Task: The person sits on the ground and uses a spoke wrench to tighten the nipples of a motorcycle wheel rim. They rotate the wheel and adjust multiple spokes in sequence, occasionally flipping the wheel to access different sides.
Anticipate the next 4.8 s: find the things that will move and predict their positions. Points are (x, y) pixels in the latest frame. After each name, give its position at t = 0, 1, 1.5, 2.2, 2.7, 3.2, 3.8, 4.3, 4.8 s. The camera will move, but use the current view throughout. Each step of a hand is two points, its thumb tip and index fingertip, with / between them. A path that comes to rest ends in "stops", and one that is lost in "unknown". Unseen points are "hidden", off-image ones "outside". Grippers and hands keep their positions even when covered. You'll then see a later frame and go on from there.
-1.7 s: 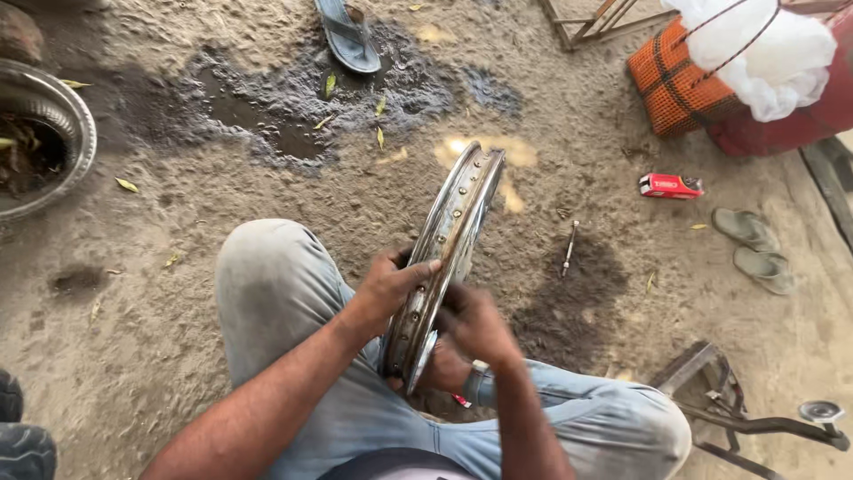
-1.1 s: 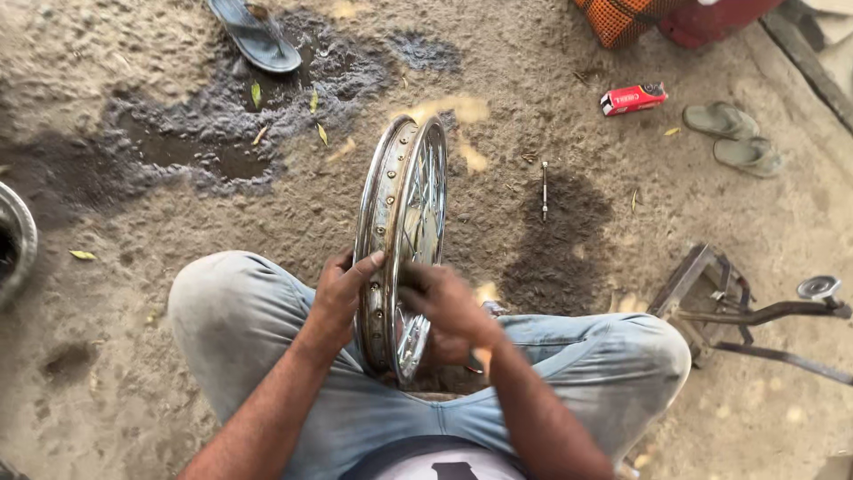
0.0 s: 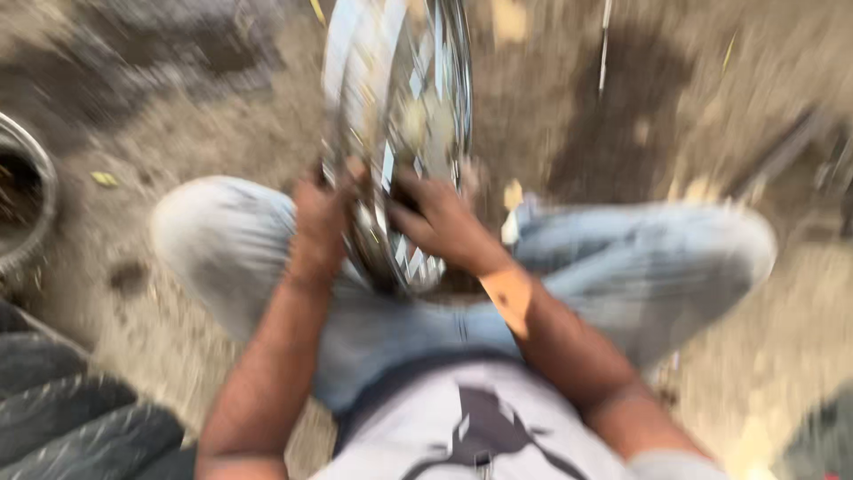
chrome spoked motorcycle wheel: (400, 127) (395, 181) (396, 183) (413, 193) (383, 165) (384, 144) (397, 146) (406, 154) (413, 155)
small flat metal spoke wrench: (394, 173) (328, 202) (388, 201) (415, 190) (435, 181) (423, 167) (424, 167) hidden hidden
left hand: (357, 163)/(357, 150) (288, 158)/(329, 156) (302, 157)/(342, 155) (359, 186)/(370, 163) (323, 151)/(324, 135) (342, 159)/(376, 151) (382, 153)/(407, 150) (405, 141)/(424, 135) (408, 141)/(429, 144)
right hand: (386, 205)/(387, 182) (332, 200)/(328, 186) (377, 207)/(365, 192) (392, 233)/(392, 226) (424, 186)/(436, 169) (414, 177)/(418, 175) (428, 150)/(432, 166) (440, 95)/(442, 108) (446, 86)/(436, 97)

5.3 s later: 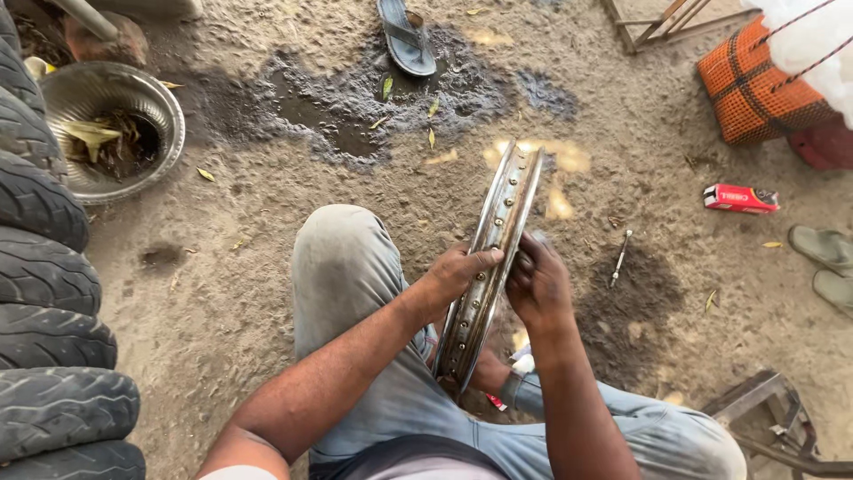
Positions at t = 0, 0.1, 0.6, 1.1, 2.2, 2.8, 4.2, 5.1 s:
chrome spoked motorcycle wheel: (490, 264) (490, 265) (489, 264) (448, 248) (453, 266) (470, 277) (489, 275) (479, 276)
small flat metal spoke wrench: hidden hidden hidden (465, 281) (429, 268) (462, 311) (471, 299) (482, 301)
left hand: (496, 252)/(507, 259) (496, 254)/(507, 262) (491, 252)/(503, 257) (392, 220)/(402, 233) (395, 237)/(399, 234) (426, 256)/(439, 257) (439, 235)/(457, 252) (438, 234)/(456, 254)
right hand: (530, 241)/(528, 248) (518, 257)/(512, 261) (522, 241)/(519, 238) (469, 299)/(468, 285) (436, 278)/(445, 270) (454, 339)/(466, 325) (474, 295)/(484, 272) (480, 303)/(490, 300)

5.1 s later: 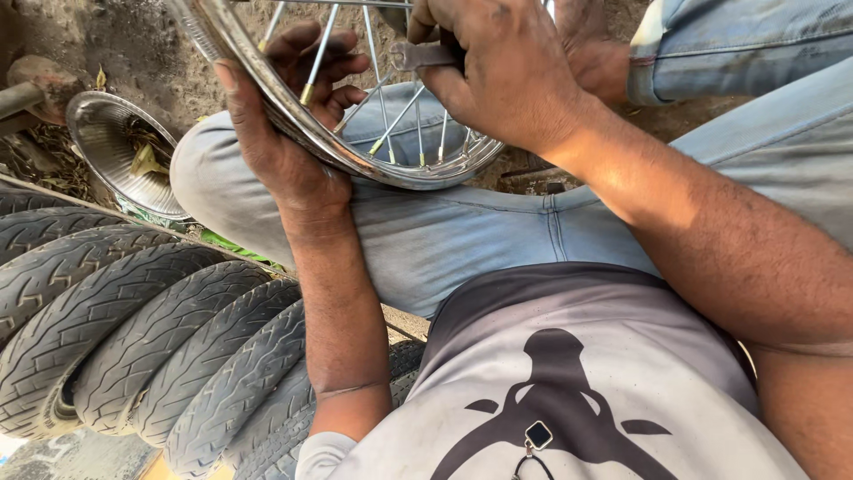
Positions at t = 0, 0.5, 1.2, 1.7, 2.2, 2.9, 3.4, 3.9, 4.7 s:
chrome spoked motorcycle wheel: (373, 33) (378, 39) (415, 61) (382, 47) (384, 36) (390, 52) (371, 58) (374, 61) (346, 38)
small flat metal spoke wrench: (424, 55) (422, 64) (501, 82) hidden hidden (387, 181) hidden hidden hidden
left hand: (218, 85)/(312, 40) (217, 87)/(314, 41) (335, 134)/(337, 32) (229, 91)/(274, 27) (225, 85)/(303, 32) (233, 86)/(315, 43) (229, 92)/(306, 46) (232, 95)/(294, 52) (199, 105)/(222, 22)
right hand: (427, 59)/(432, 44) (431, 70)/(439, 56) (513, 96)/(515, 85) (446, 104)/(424, 93) (427, 101)/(433, 91) (384, 149)/(389, 143) (456, 24)/(470, 29) (474, 27)/(477, 46) (445, 61)/(411, 49)

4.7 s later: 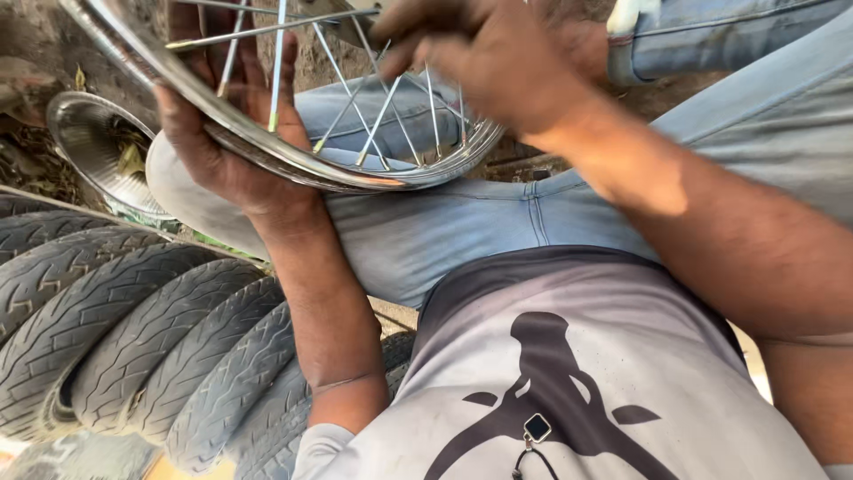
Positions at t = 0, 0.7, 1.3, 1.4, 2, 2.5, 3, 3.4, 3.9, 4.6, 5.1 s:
chrome spoked motorcycle wheel: (313, 33) (324, 33) (328, 45) (330, 43) (334, 49) (343, 64) (343, 54) (343, 61) (339, 64) (350, 63) (389, 67)
small flat metal spoke wrench: hidden hidden (412, 129) (423, 129) (458, 42) (410, 64) (435, 102) (450, 125) (431, 140) hidden hidden
left hand: (166, 107)/(184, 22) (157, 110)/(192, 21) (161, 112)/(192, 31) (161, 112)/(194, 28) (228, 104)/(224, 26) (213, 113)/(229, 29) (177, 113)/(256, 20) (188, 126)/(224, 32) (183, 129)/(229, 34) (240, 121)/(237, 46) (355, 120)/(330, 81)
right hand: (411, 55)/(376, 44) (445, 61)/(457, 59) (412, 162)/(419, 145) (412, 156)/(417, 144) (477, 63)/(471, 51) (413, 112)/(393, 104) (457, 19)/(455, 65) (448, 141)/(454, 123) (436, 160)/(441, 151) (482, 35)/(486, 30) (488, 23)/(494, 26)

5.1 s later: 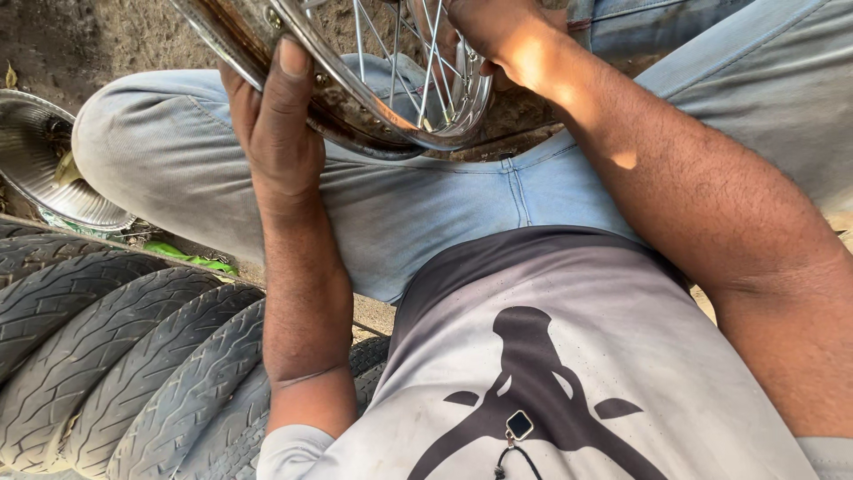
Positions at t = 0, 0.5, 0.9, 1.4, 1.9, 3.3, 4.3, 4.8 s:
chrome spoked motorcycle wheel: (353, 33) (410, 3) outside outside outside outside outside outside
left hand: (317, 75)/(288, 29) (425, 77)/outside (428, 44)/outside outside outside outside outside outside
right hand: outside/(458, 5) (452, 1)/(444, 0) outside (472, 51)/(481, 26) (502, 48)/(505, 7) outside outside outside

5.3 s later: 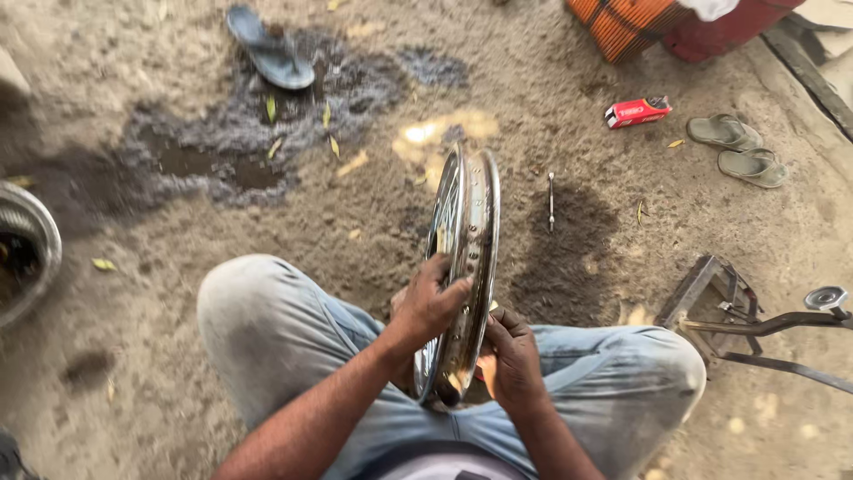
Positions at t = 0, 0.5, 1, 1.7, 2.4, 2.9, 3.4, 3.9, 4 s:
left hand: (465, 281)/(464, 270) (461, 282)/(464, 265) (459, 281)/(458, 265) (465, 307)/(455, 279) (474, 310)/(477, 282) (472, 309)/(468, 285) (469, 308)/(464, 288) (470, 306)/(467, 283) (473, 307)/(471, 282)
right hand: (486, 320)/(478, 324) (488, 261)/(475, 264) (489, 247)/(479, 246) (504, 321)/(501, 324) (504, 265)/(498, 268) (506, 279)/(506, 291) (504, 288)/(503, 296) (502, 304)/(501, 311) (507, 273)/(496, 272)

